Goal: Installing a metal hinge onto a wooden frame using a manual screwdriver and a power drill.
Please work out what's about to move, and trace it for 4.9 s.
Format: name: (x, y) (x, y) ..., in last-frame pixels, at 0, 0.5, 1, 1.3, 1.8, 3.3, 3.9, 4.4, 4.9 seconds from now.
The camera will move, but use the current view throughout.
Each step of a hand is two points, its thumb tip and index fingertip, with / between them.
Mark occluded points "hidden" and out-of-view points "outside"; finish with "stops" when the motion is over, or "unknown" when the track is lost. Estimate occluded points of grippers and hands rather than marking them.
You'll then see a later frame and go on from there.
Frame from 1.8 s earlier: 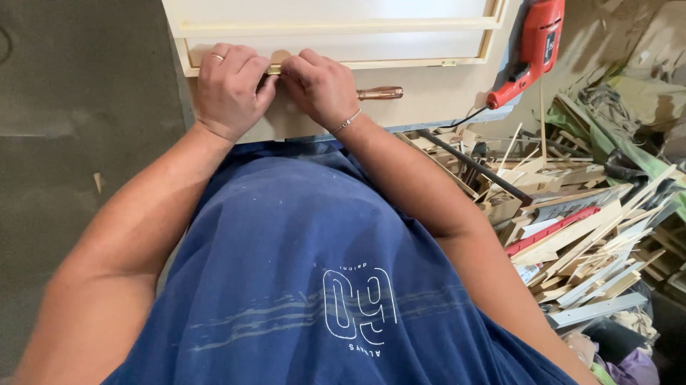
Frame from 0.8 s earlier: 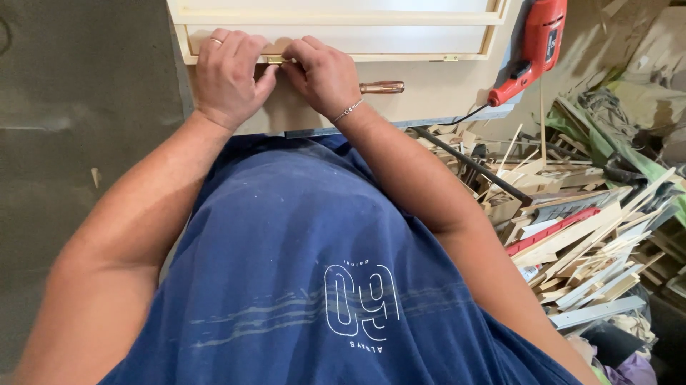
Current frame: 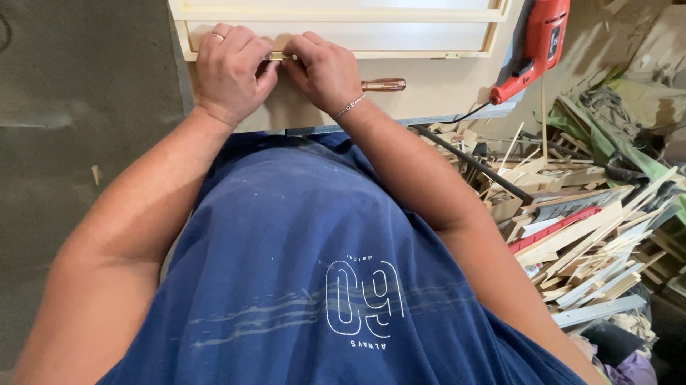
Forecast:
red corded power drill: (544, 37) (544, 37) (544, 37) (544, 37) (544, 37) (544, 37) (542, 34) (558, 34) (632, 106)
left hand: (271, 58)/(265, 55) (272, 61)/(264, 55) (272, 58)/(265, 56) (274, 59)/(265, 57) (273, 60)/(264, 58) (273, 61)/(266, 64) (259, 62)/(258, 61) (254, 60)/(255, 58) (280, 58)/(276, 59)
right hand: (285, 60)/(293, 58) (285, 60)/(293, 58) (286, 60)/(293, 59) (285, 61)/(293, 59) (285, 62)/(292, 58) (478, 48)/(493, 40) (540, 60)/(524, 69) (561, 63)/(536, 56) (598, 162)/(598, 133)

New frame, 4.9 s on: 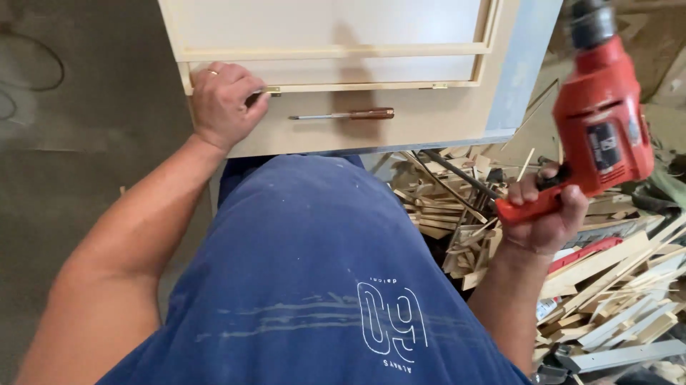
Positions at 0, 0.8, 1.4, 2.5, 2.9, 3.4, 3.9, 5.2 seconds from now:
small brass hinge: (272, 91) (285, 90) (288, 91) (291, 91) (292, 90) (295, 90) stops
red corded power drill: (598, 134) (364, 131) (329, 126) (312, 122) (307, 123) (300, 121) (325, 117) (323, 118)
left hand: (265, 93)/(262, 95) (264, 92)/(261, 91) (267, 92)/(261, 90) (275, 94)/(264, 92) stops
right hand: (567, 188)/(567, 159) (388, 203)/(400, 154) (354, 186)/(366, 131) (342, 184)/(343, 118) (340, 183)/(338, 120) (335, 181)/(332, 114) (351, 178)/(359, 109) (348, 174)/(358, 111)

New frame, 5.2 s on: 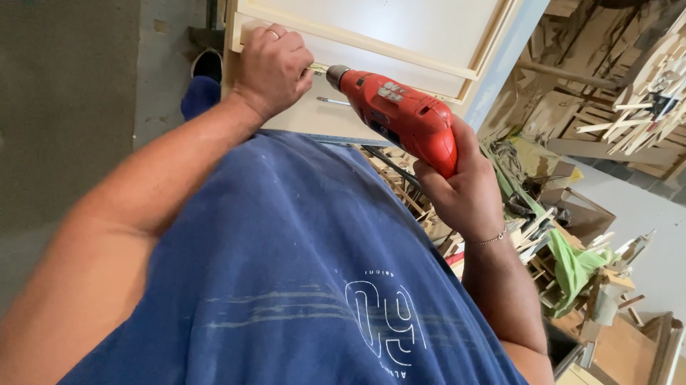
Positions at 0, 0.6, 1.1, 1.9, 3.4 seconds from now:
small brass hinge: (318, 68) (314, 67) (297, 99) hidden (272, 85)
red corded power drill: (402, 113) (505, 131) (559, 154) (505, 113) (491, 104)
left hand: (311, 70)/(300, 67) (307, 64)/(303, 66) (303, 99)/(294, 104) (324, 100)/(333, 67) (222, 148)/(208, 145)
right hand: (423, 168)/(439, 115) (517, 193)/(529, 166) (551, 186)/(548, 180) (497, 137)/(488, 127) (476, 123)/(459, 124)

